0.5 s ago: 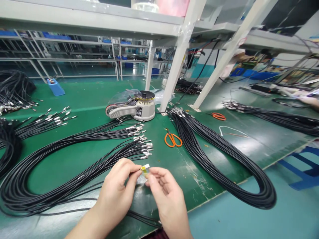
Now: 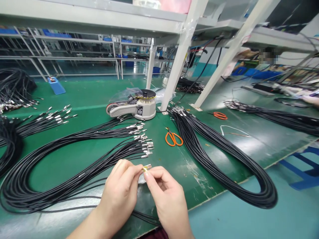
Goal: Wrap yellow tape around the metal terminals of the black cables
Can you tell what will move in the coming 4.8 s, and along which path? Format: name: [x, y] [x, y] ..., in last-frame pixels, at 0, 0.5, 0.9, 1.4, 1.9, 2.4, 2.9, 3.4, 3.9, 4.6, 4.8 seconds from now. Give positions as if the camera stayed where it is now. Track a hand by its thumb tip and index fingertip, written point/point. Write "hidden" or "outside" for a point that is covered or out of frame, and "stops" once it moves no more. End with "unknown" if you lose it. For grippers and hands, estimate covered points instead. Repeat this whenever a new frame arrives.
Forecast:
left hand: [138, 170]/[144, 169] [137, 173]/[145, 176] [138, 174]/[149, 172] [137, 174]/[150, 167] [137, 170]/[145, 163] [135, 169]/[142, 164] [136, 169]/[142, 169] [141, 168]/[140, 177] [142, 170]/[138, 179] [142, 169]/[138, 181] [141, 170]/[139, 183]
right hand: [146, 173]/[144, 178] [146, 171]/[145, 177] [145, 171]/[144, 176] [145, 170]/[145, 176] [146, 170]/[142, 170] [150, 173]/[148, 169] [145, 170]/[143, 175] [144, 172]/[143, 177] stops

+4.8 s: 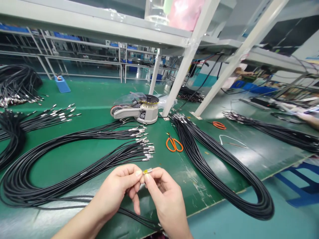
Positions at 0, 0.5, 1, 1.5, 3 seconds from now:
black cable with metal terminal: [149, 170] [148, 183] [153, 178] [154, 183] [154, 189]
piece of yellow tape: [146, 171] [145, 185] [151, 178] [153, 184] [154, 189]
left hand: [145, 171]/[142, 184] [144, 185]/[138, 197] [152, 180]/[153, 185] [149, 177]/[154, 184] [152, 187]/[152, 196]
right hand: [146, 174]/[144, 180] [145, 185]/[144, 184] [155, 175]/[155, 178] [157, 181]/[157, 185] [157, 185]/[157, 192]

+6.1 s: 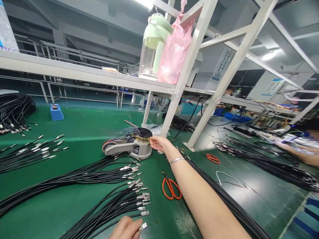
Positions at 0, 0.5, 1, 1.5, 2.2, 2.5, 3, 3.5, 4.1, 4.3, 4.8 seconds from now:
black cable with metal terminal: hidden [140, 220] [143, 229] [144, 229] [144, 228] [142, 227] [143, 228] [143, 232] stops
piece of yellow tape: [149, 139] [153, 190] [141, 238] [141, 234] [142, 238] [139, 236] [139, 232] [140, 237] [138, 238] stops
right hand: [151, 135]/[149, 136] [153, 183]/[154, 190] outside [141, 238]/outside [144, 234]/outside outside/[135, 238] [141, 237]/outside outside outside outside outside

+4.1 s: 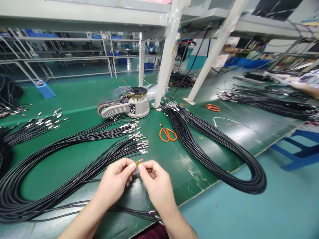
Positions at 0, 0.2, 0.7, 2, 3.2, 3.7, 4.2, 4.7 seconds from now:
black cable with metal terminal: [141, 161] [140, 160] [139, 160] [143, 174] [146, 174] [146, 178] [144, 170] [147, 172]
piece of yellow tape: [138, 163] [138, 163] [136, 162] [141, 174] [146, 175] [147, 179] [144, 170] [147, 172]
left hand: [138, 163]/[136, 171] [138, 163]/[136, 172] [137, 164]/[134, 171] [140, 174]/[143, 178] [139, 177]/[149, 172] [139, 181]/[147, 176] [124, 173]/[128, 162] [141, 175]/[143, 177]
right hand: [139, 164]/[138, 168] [138, 164]/[138, 167] [138, 164]/[137, 169] [147, 175]/[145, 173] [149, 174]/[148, 173] [151, 180]/[147, 182] [151, 170]/[148, 172] [149, 172]/[151, 176]

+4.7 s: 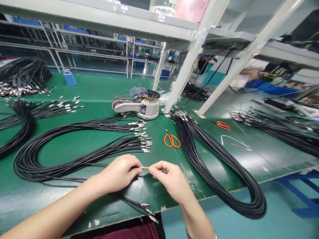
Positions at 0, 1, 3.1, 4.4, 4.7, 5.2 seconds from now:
black cable with metal terminal: [147, 168] [148, 173] hidden [144, 195] stops
piece of yellow tape: hidden hidden [156, 102] [143, 150] [143, 148] [144, 147]
left hand: [141, 169]/[142, 172] [147, 174]/[145, 179] [139, 152]/[145, 149] [137, 152]/[143, 152] [136, 152]/[144, 150] [136, 153]/[146, 147]
right hand: [149, 168]/[150, 172] [151, 172]/[152, 178] [157, 98]/[156, 100] [144, 150]/[143, 154] stops

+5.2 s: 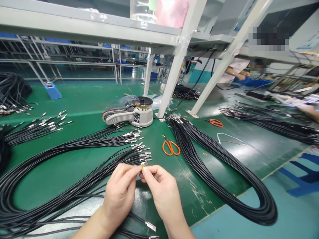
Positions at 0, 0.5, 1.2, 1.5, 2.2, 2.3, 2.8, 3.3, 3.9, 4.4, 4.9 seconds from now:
black cable with metal terminal: [145, 164] [144, 164] [144, 169] [145, 171] [145, 173] [145, 173] [145, 174] [145, 175] [143, 199] [153, 190] [155, 196]
piece of yellow tape: [143, 166] [142, 170] [141, 173] [142, 174] [142, 176] [142, 176] [142, 176] [142, 178] [141, 201] [150, 190] [154, 196]
left hand: [134, 174]/[145, 167] [132, 172]/[143, 163] [135, 176]/[140, 173] [136, 178]/[141, 176] [142, 177]/[141, 183] [142, 177]/[140, 183] [144, 178]/[140, 185] [144, 181]/[141, 189] [140, 204]/[137, 214] [152, 193]/[152, 198] [144, 193]/[148, 193]
right hand: [143, 168]/[141, 172] [145, 167]/[138, 170] [156, 177]/[149, 170] [142, 178]/[142, 179] [145, 179]/[142, 181] [145, 179]/[142, 181] [145, 180]/[143, 183] [145, 180]/[143, 184] [142, 198]/[140, 200] [155, 188]/[157, 195] [159, 193]/[161, 201]

